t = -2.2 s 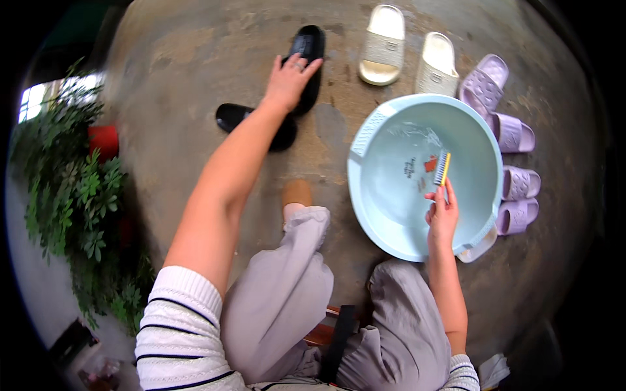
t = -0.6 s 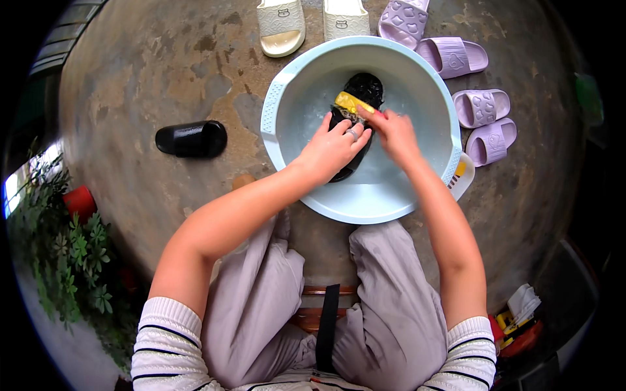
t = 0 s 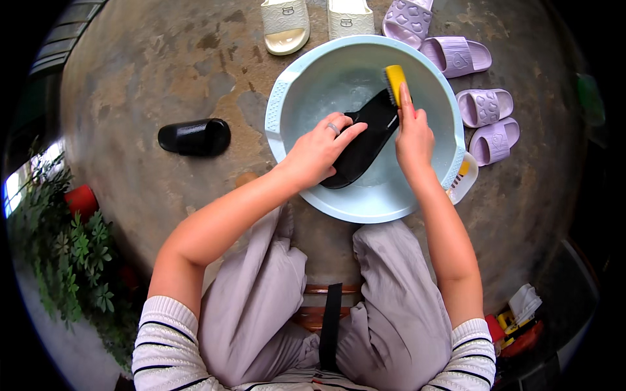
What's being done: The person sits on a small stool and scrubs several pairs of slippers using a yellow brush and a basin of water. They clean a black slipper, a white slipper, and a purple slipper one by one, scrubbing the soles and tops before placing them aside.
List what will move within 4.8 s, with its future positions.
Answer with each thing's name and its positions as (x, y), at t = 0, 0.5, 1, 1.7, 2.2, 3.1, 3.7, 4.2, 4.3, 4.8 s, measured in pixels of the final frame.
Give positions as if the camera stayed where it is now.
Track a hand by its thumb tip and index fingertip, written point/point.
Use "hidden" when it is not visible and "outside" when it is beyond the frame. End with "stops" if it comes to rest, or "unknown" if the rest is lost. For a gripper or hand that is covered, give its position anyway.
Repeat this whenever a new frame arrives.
black slipper: (362, 140) (342, 132) (344, 115) (345, 126) (334, 128) (343, 129) (339, 84) (371, 98) (363, 127) (373, 117)
yellow scrub brush: (395, 85) (380, 116) (348, 137) (386, 92) (369, 111) (381, 104) (387, 103) (349, 101) (374, 88) (398, 82)
left hand: (329, 166)/(364, 127) (326, 161)/(340, 104) (322, 145)/(339, 105) (324, 141)/(341, 103) (328, 121)/(324, 92) (334, 134)/(326, 96) (324, 92)/(307, 50) (349, 122)/(347, 92) (353, 120)/(353, 92) (361, 143)/(365, 95)
right hand: (400, 114)/(400, 86) (393, 141)/(382, 118) (375, 156)/(363, 137) (390, 114)/(391, 97) (385, 143)/(381, 118) (386, 118)/(384, 102) (392, 127)/(391, 107) (379, 134)/(376, 100) (386, 132)/(387, 99) (395, 116)/(408, 85)

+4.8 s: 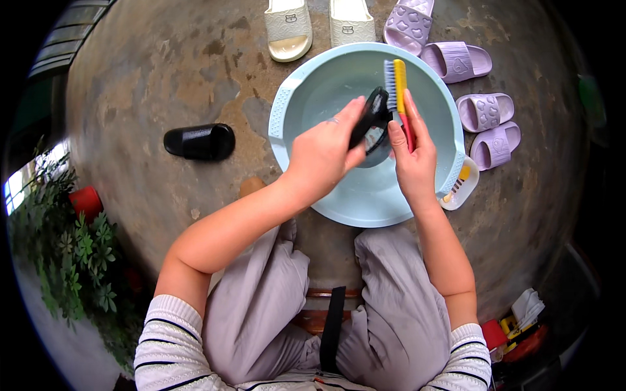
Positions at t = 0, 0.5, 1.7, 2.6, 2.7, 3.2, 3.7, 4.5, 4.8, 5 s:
black slipper: (372, 122) (398, 118) (358, 122) (345, 93) (344, 93) (344, 97) (340, 97) (336, 94) (348, 90) (347, 94)
yellow scrub brush: (396, 88) (405, 49) (371, 71) (389, 73) (369, 77) (366, 65) (368, 79) (380, 98) (384, 74) (377, 91)
left hand: (361, 148)/(364, 101) (375, 150)/(368, 93) (352, 125)/(333, 96) (348, 137)/(357, 73) (350, 137)/(354, 75) (349, 136)/(336, 79) (349, 136)/(332, 82) (347, 124)/(352, 90) (334, 121)/(333, 89) (335, 122)/(332, 91)
right hand: (393, 121)/(406, 90) (418, 100)/(416, 71) (384, 102)/(384, 75) (389, 102)/(394, 79) (376, 106)/(382, 80) (379, 93)/(376, 66) (377, 109)/(375, 82) (382, 142)/(389, 107) (392, 120)/(395, 86) (388, 127)/(391, 93)

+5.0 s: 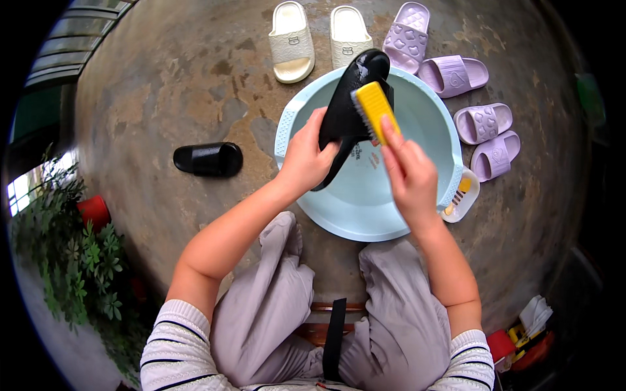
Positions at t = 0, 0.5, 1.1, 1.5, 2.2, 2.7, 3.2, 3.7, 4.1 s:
black slipper: (348, 113) (347, 98) (338, 115) (337, 119) (343, 128) (345, 130) (345, 130) (351, 149) (350, 146)
yellow scrub brush: (375, 110) (346, 150) (337, 108) (363, 70) (371, 99) (373, 108) (426, 103) (402, 128) (361, 136)
left hand: (337, 141)/(334, 111) (335, 119)/(349, 126) (329, 121)/(356, 132) (329, 123)/(360, 141) (338, 135)/(361, 154) (332, 147)/(338, 155) (315, 143)/(308, 113) (317, 174)/(324, 155) (320, 168)/(323, 151)
right hand: (386, 145)/(388, 113) (369, 174)/(368, 144) (362, 137)/(345, 110) (374, 104)/(366, 77) (375, 140)/(371, 112) (381, 153)/(375, 122) (425, 129)/(431, 108) (402, 148)/(404, 133) (372, 165)/(372, 141)

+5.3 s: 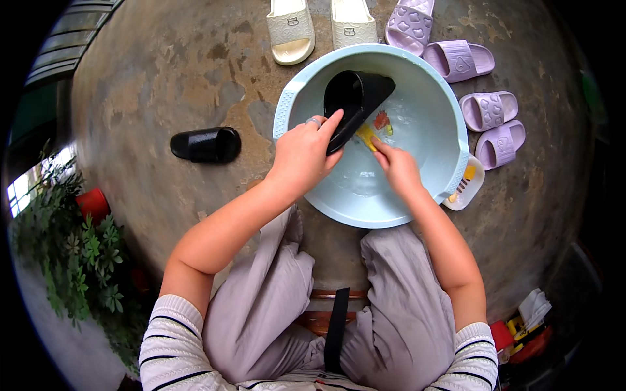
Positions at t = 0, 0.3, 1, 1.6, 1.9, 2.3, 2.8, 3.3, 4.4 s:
black slipper: (354, 106) (351, 98) (350, 125) (341, 130) (345, 127) (350, 128) (356, 121) (346, 122) (288, 89)
yellow scrub brush: (368, 137) (352, 129) (394, 101) (366, 130) (355, 126) (396, 117) (354, 130) (367, 118) outside
left hand: (336, 145)/(340, 114) (330, 143)/(336, 115) (307, 168)/(323, 140) (316, 128)/(331, 135) (313, 124)/(333, 132) (314, 132)/(324, 126) (342, 152)/(335, 143) (342, 170)/(322, 132) (264, 103)/(269, 62)
right hand: (379, 149)/(380, 136) (379, 148)/(379, 125) (396, 133)/(398, 110) (383, 155)/(382, 134) (367, 152)/(366, 132) (398, 134)/(399, 122) (376, 160)/(370, 136) (387, 146)/(382, 125) (379, 40)/outside

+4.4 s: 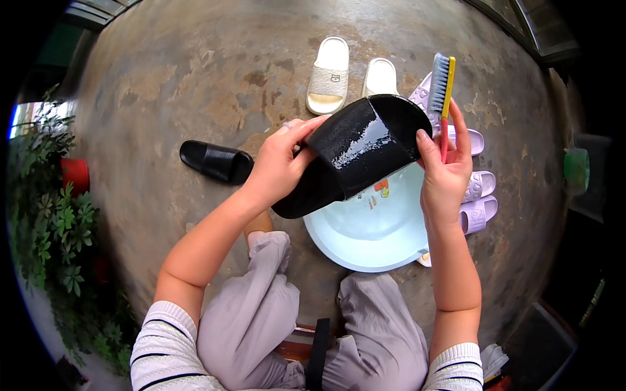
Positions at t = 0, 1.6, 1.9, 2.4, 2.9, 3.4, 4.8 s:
black slipper: (354, 152) (256, 111) stops
yellow scrub brush: (443, 88) (375, 178) (382, 171) (373, 201) (371, 176) (389, 176) (343, 215)
white slipper: (329, 76) (351, 75) (353, 207) (354, 203) (354, 206) (358, 182) (346, 186)
left hand: (312, 149)/(327, 117) (329, 108)/(340, 52) (335, 237)/(358, 195) (346, 232)/(360, 193) (341, 227)/(344, 187) (361, 189)/(346, 157) (325, 198)/(325, 202)
right hand: (418, 133)/(445, 102) (378, 205)/(382, 178) (376, 198)/(386, 177) (378, 213)/(379, 195) (380, 192)/(377, 177) (391, 196)/(395, 178) (366, 227)/(362, 206)

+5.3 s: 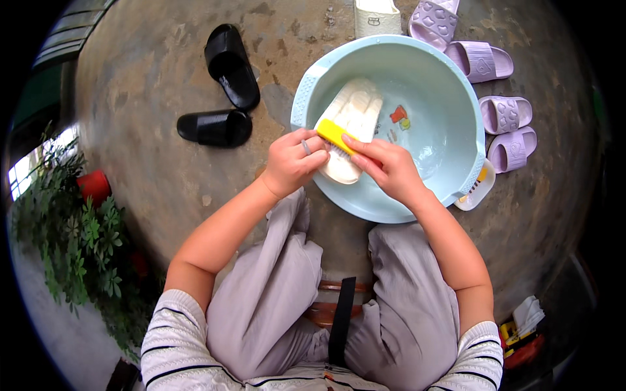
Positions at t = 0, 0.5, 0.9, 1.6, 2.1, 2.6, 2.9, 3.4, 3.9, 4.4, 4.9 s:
yellow scrub brush: (335, 137) (407, 96) (373, 135) (405, 102) (385, 104) (412, 108) (381, 121) (403, 127) (386, 129) (382, 151) (395, 128)
white slipper: (347, 127) (350, 129) (350, 126) (366, 120) (370, 126) (361, 104) (389, 104) (405, 105) (396, 113) (387, 111) (372, 94)
left hand: (323, 157)/(321, 159) (317, 153)/(318, 156) (319, 148)/(321, 151) (344, 139)/(343, 111) (334, 143)/(350, 116) (342, 114)/(332, 82) (374, 141)/(352, 76) (400, 148)/(390, 86) (388, 157)/(379, 103) (375, 154)/(365, 98) (349, 128)/(347, 82)
right hand: (363, 154)/(355, 135) (407, 116)/(405, 101) (396, 147)/(388, 130) (413, 135)/(413, 111) (401, 136)/(398, 113) (416, 127)/(416, 111) (403, 155)/(403, 123) (419, 159)/(416, 130) (400, 163)/(400, 133) (400, 181)/(397, 154) (407, 140)/(403, 127)

